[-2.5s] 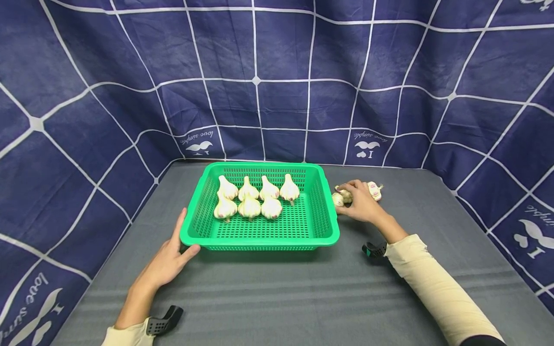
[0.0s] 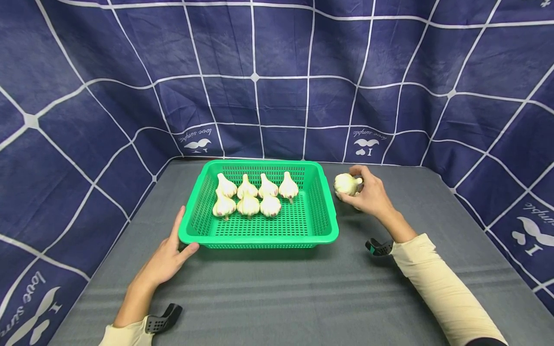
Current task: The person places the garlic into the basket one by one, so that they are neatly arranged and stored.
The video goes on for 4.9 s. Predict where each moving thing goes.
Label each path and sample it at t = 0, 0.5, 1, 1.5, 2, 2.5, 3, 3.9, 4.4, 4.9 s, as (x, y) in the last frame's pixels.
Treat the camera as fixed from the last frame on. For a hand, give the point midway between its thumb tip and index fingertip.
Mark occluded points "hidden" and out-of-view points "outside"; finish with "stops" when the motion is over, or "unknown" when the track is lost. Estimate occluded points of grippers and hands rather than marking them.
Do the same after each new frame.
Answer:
white garlic bulb: (345, 184) (342, 180) (335, 177) (324, 174) (302, 184) (292, 192) (289, 199) (290, 206) stops
right hand: (344, 184) (336, 180) (329, 177) (318, 177) (297, 188) (289, 196) (285, 198) (287, 209) (285, 201) (286, 193)

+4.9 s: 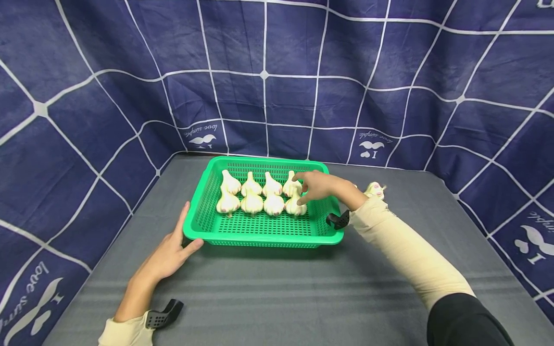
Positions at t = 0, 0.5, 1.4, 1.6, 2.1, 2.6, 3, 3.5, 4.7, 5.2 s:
right hand: (292, 193) (294, 189) (308, 182) (315, 180) (332, 178) (353, 184) (365, 193) (370, 203) stops

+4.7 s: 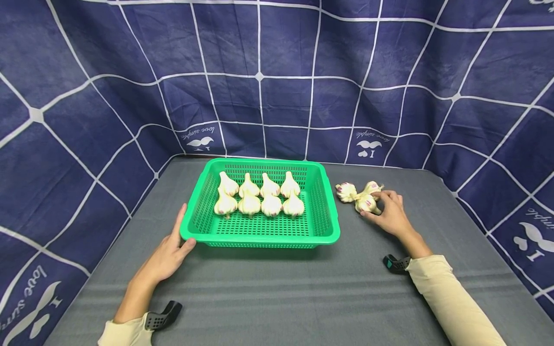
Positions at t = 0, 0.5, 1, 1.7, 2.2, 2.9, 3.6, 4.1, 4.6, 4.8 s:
white garlic bulb: (366, 203) (370, 201) (363, 196) (349, 193) (336, 189) (305, 172) (291, 171) (285, 173) (275, 174) (272, 175)
right hand: (367, 206) (371, 204) (360, 198) (349, 195) (334, 189) (301, 176) (283, 172) (279, 175) (271, 178) (268, 178)

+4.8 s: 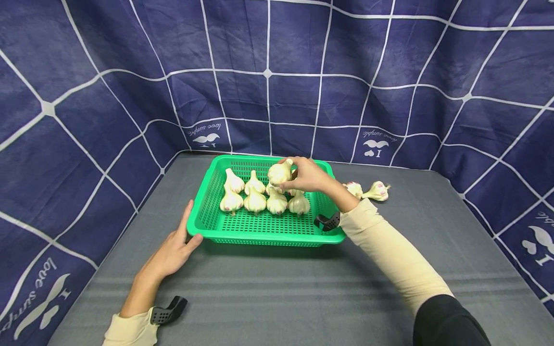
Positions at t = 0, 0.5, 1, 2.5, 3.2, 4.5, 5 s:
white garlic bulb: (280, 174) (266, 175) (249, 191) (228, 218) stops
right hand: (275, 176) (263, 181) (248, 197) (227, 217) (225, 221) (223, 201) (237, 195)

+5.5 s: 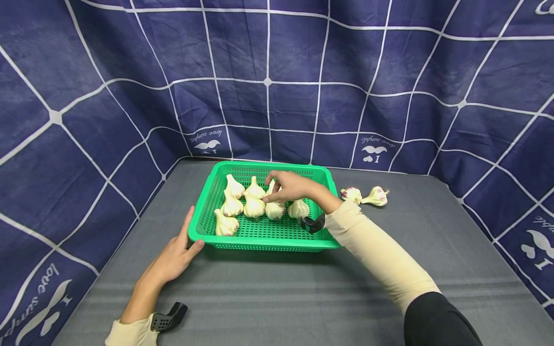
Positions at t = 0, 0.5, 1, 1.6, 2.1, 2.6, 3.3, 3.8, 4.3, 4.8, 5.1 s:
right hand: (260, 194) (281, 192) (295, 189) (306, 187) (312, 185) (322, 181) (337, 178) (345, 179) (348, 184) stops

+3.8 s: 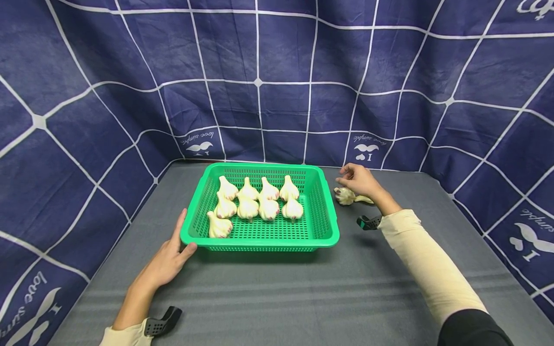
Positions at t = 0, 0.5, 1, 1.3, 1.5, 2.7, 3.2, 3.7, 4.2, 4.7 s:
purple-streaked white garlic bulb: (345, 196) (345, 196) (344, 196) (344, 196) (344, 196) (340, 172) (334, 169) (330, 168) (323, 169) (313, 172)
right hand: (338, 178) (341, 182) (341, 185) (342, 185) (342, 182) (340, 167) (334, 166) (327, 167) (319, 171) (309, 174)

